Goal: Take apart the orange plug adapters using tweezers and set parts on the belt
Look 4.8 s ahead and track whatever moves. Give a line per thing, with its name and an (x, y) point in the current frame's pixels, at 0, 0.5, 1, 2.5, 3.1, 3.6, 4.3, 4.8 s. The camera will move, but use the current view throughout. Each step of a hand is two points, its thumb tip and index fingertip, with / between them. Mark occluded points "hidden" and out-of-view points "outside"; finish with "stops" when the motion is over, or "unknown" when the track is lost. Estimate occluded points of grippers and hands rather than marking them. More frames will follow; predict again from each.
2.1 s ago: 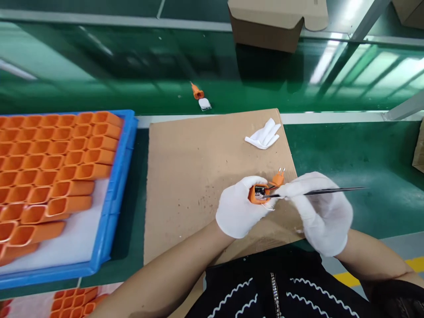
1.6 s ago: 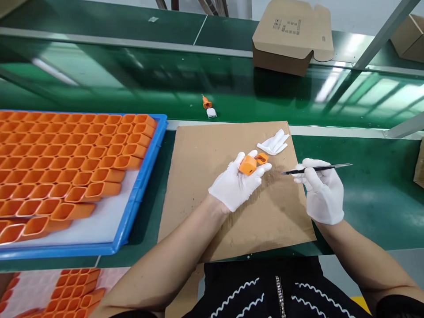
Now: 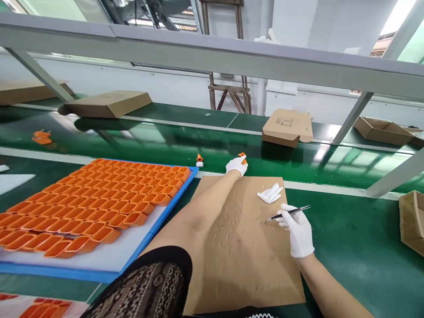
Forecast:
metal tweezers: (290, 212) (288, 214) (290, 214) (271, 218) (276, 232) (270, 249) (274, 247) (288, 234)
orange adapter with wired plug end: (242, 159) (191, 161) stops
orange plug end with white-wrapped circuit board: (199, 161) (214, 175) (229, 190) (256, 215) (260, 231) (260, 236) (264, 230) (273, 222)
hollow orange adapter shell: hidden hidden hidden (218, 223) (245, 230) (247, 235) (247, 228) (248, 218)
right hand: (281, 209)/(282, 205) (279, 211)/(280, 207) (282, 211)/(283, 208) (255, 217)/(254, 211) (257, 228)/(258, 212) (257, 236)/(255, 214) (264, 229)/(260, 215) (270, 227)/(271, 209)

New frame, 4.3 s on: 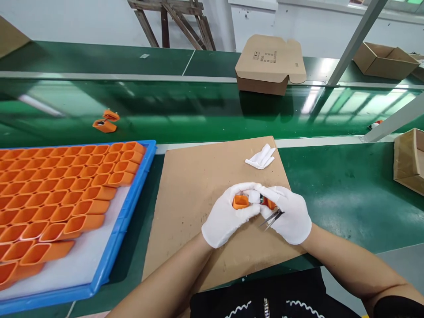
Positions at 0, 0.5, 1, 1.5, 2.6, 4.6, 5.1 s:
metal tweezers: (275, 217) (291, 203) (291, 203) (290, 202) (293, 206) hidden (269, 228)
orange plug end with white-wrapped circuit board: (261, 200) (270, 191) (271, 189) (270, 189) (271, 192) hidden (259, 200)
hollow orange adapter shell: (240, 202) (239, 192) (236, 195) (236, 200) (240, 194) (248, 207) (248, 200)
left hand: (261, 204)/(254, 188) (251, 198)/(236, 183) (230, 190)/(247, 180) (247, 209)/(241, 191) (244, 205)/(240, 185) (254, 216)/(253, 195) (254, 206)/(254, 189)
right hand: (261, 201)/(254, 187) (268, 197)/(266, 179) (270, 195)/(269, 176) (269, 194)/(267, 176) (269, 198)/(271, 178) unknown

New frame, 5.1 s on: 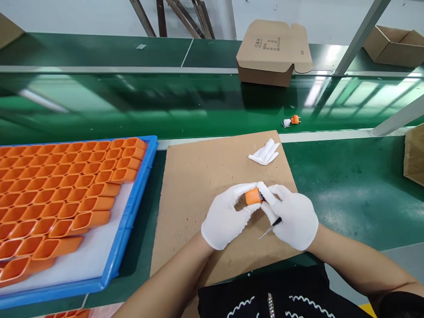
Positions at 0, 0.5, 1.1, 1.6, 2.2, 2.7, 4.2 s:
metal tweezers: (274, 225) (291, 195) (291, 197) (287, 200) (291, 198) (285, 199) (287, 199)
orange plug end with white-wrapped circuit board: (263, 197) (267, 211) (270, 216) (267, 207) (275, 215) (274, 215) (266, 199)
hollow orange adapter shell: (252, 196) (255, 207) (256, 209) (255, 200) (257, 208) (256, 207) (244, 194)
left hand: (258, 202)/(258, 186) (262, 216)/(265, 196) (265, 216)/(268, 198) (259, 206)/(263, 190) (261, 215)/(266, 197) (257, 209)/(265, 195) (259, 198)/(253, 184)
right hand: (269, 207)/(257, 183) (261, 209)/(252, 194) (258, 219)/(256, 212) (259, 204)/(257, 211) (261, 209)/(276, 223) (260, 205)/(273, 221) (261, 197)/(261, 198)

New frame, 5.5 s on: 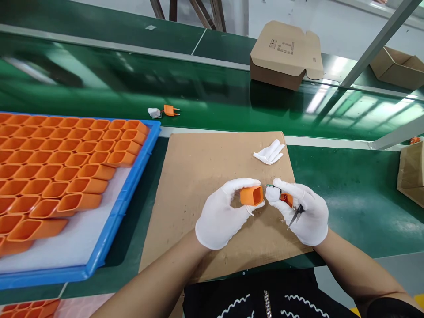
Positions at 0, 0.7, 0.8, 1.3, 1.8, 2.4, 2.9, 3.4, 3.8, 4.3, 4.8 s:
metal tweezers: (296, 215) (290, 223) (288, 223) (279, 224) (296, 207) (294, 207) (283, 196) (294, 192) (315, 206) (300, 197) (279, 211)
orange plug end with white-wrapped circuit board: (279, 196) (271, 201) (271, 202) (270, 203) (268, 200) (276, 224) (273, 220) (276, 204) (259, 217) (254, 228) (246, 248)
hollow orange adapter shell: (252, 195) (253, 199) (252, 199) (256, 203) (252, 196) (262, 214) (263, 206) (262, 198) (259, 200) (254, 212) (247, 227)
left hand: (259, 200)/(255, 181) (257, 204)/(259, 188) (256, 205)/(259, 189) (255, 206)/(264, 193) (265, 203)/(260, 185) (271, 219)/(278, 205) (271, 216)/(271, 189) (263, 204)/(268, 190) (268, 209)/(271, 189) (268, 223)/(267, 213) (248, 246)/(258, 243)
right hand: (272, 196)/(271, 183) (271, 203)/(263, 190) (270, 203)/(264, 190) (278, 201)/(265, 190) (276, 199)/(269, 180) (264, 223)/(265, 218) (263, 208)/(263, 209) (265, 196)/(263, 193) (320, 199)/(280, 191) (285, 192)/(272, 176) (279, 208)/(263, 210)

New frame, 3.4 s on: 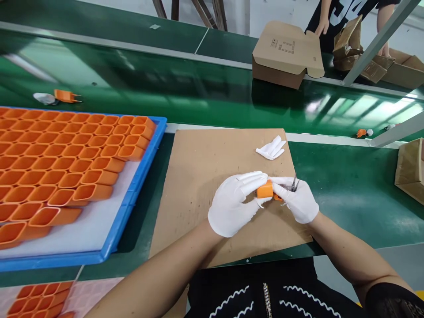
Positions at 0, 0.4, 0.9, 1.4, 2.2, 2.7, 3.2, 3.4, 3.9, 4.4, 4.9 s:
metal tweezers: (294, 185) (315, 195) (300, 188) (280, 201) (280, 204) (281, 201) (286, 194) (281, 190) (306, 174) (298, 193) (296, 205)
orange plug end with white-wrapped circuit board: (277, 195) (262, 208) (257, 216) (249, 235) (256, 237) (260, 230) (263, 191) (264, 188) (263, 175) (261, 173) (264, 178)
hollow orange adapter shell: (264, 190) (261, 192) (257, 202) (250, 216) (252, 218) (253, 213) (252, 191) (255, 189) (256, 181) (254, 180) (257, 186)
left hand: (265, 196)/(270, 182) (270, 201)/(272, 182) (270, 211)/(269, 203) (251, 233)/(260, 231) (243, 233)/(251, 229) (247, 223)/(254, 221) (258, 192)/(260, 172) (259, 196)/(264, 172) (264, 188)/(260, 174) (263, 186)/(256, 171) (258, 188)/(261, 178)
right hand: (267, 188)/(265, 186) (319, 187)/(281, 183) (286, 184)/(274, 169) (281, 199)/(265, 200) (285, 202)/(266, 203) (282, 197)/(268, 200) (262, 197)/(265, 180) (264, 192)/(264, 184) (299, 178)/(287, 181) (279, 190)/(278, 188) (280, 198)/(271, 193)

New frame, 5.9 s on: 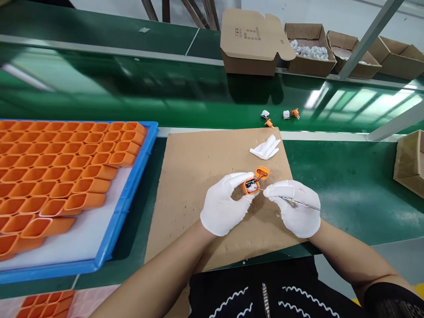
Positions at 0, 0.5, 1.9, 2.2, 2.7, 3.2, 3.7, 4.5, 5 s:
metal tweezers: (291, 201) (292, 202) (293, 200) (294, 198) (292, 201) (290, 194) (295, 190) (294, 200) (307, 192)
orange plug end with white-wrapped circuit board: (258, 178) (259, 179) (263, 183) (261, 183) (263, 185) (262, 184) (264, 186) (263, 186) (250, 164)
hollow orange adapter shell: (251, 187) (251, 187) (254, 191) (254, 192) (255, 194) (253, 192) (255, 195) (254, 194) (239, 173)
left hand: (251, 189)/(253, 177) (252, 190)/(254, 178) (255, 195)/(259, 180) (254, 194)/(259, 180) (255, 195)/(260, 181) (254, 194)/(261, 181) (257, 196)/(262, 184) (256, 197)/(261, 183) (246, 174)/(243, 160)
right hand: (271, 194)/(265, 198) (270, 196)/(264, 199) (271, 197)/(265, 203) (276, 192)/(270, 195) (272, 194)/(265, 198) (274, 193)/(268, 197) (273, 192)/(269, 195) (273, 197)/(268, 202) (287, 184)/(286, 178)

